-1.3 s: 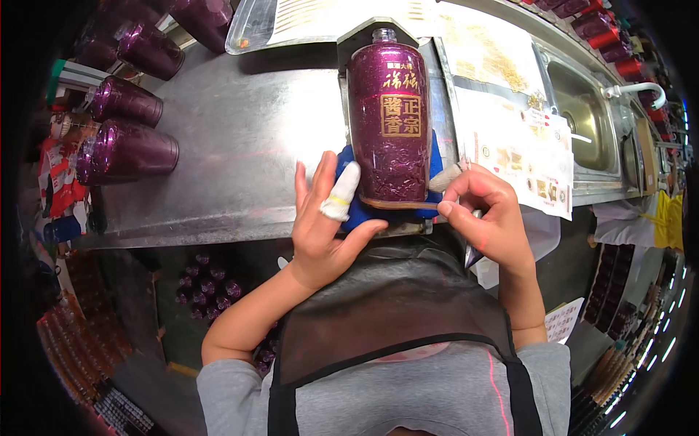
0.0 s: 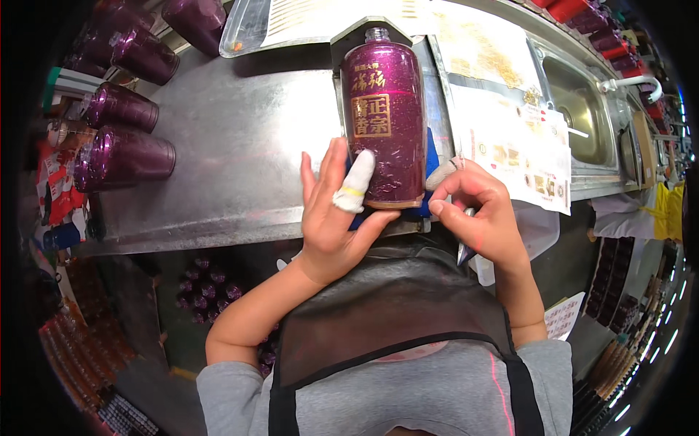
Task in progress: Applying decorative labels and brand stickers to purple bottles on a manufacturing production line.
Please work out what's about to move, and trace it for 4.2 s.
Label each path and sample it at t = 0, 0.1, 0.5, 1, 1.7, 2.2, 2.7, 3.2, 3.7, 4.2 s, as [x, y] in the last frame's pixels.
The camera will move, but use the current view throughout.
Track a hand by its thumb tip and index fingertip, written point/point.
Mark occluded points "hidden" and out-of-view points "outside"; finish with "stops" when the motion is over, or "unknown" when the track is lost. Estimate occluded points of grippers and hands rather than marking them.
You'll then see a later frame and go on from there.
small metal hand tool: [464, 250] [463, 252] [430, 227] [433, 232] [430, 236] [419, 227] [411, 244] [409, 245] [436, 246] hidden
left hand: [385, 214]/[365, 160] [373, 226]/[352, 177] [369, 237]/[361, 198] [371, 230]/[377, 200] [388, 202]/[364, 145] [366, 234]/[360, 199] unknown
right hand: [436, 206]/[440, 202] [434, 210]/[439, 204] [394, 209]/[431, 187] [404, 206]/[433, 187] [400, 218]/[421, 189] [385, 207]/[417, 186] [404, 199]/[418, 186] [395, 202]/[417, 186] [448, 202]/[445, 191] [411, 240]/[403, 237]

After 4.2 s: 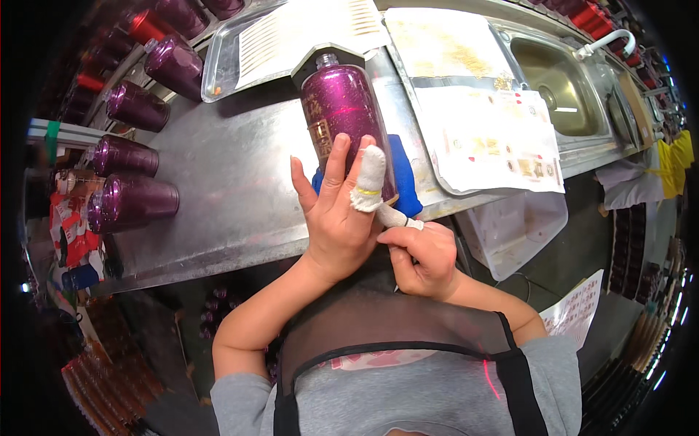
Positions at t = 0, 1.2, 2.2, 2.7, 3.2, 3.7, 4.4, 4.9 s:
purple bottle with gold lettering: [345, 131] [350, 138] [345, 132] [363, 127] [264, 262] [218, 304] hidden hidden
thin gold decal strip: hidden [365, 213] [364, 208] [386, 200] hidden hidden hidden hidden
left hand: [377, 199]/[371, 151] [347, 211]/[318, 166] [348, 185]/[328, 128] [332, 60]/[333, 77] [191, 247]/[191, 235] [207, 287]/[206, 289] [237, 268]/[237, 271] [146, 172]/[108, 166]
right hand: [396, 244]/[385, 241] [402, 236]/[398, 228] [409, 200]/[416, 166] [386, 197]/[401, 113] [340, 278]/[280, 223] [325, 231]/[279, 178] [315, 222]/[286, 176] [348, 205]/[331, 165]

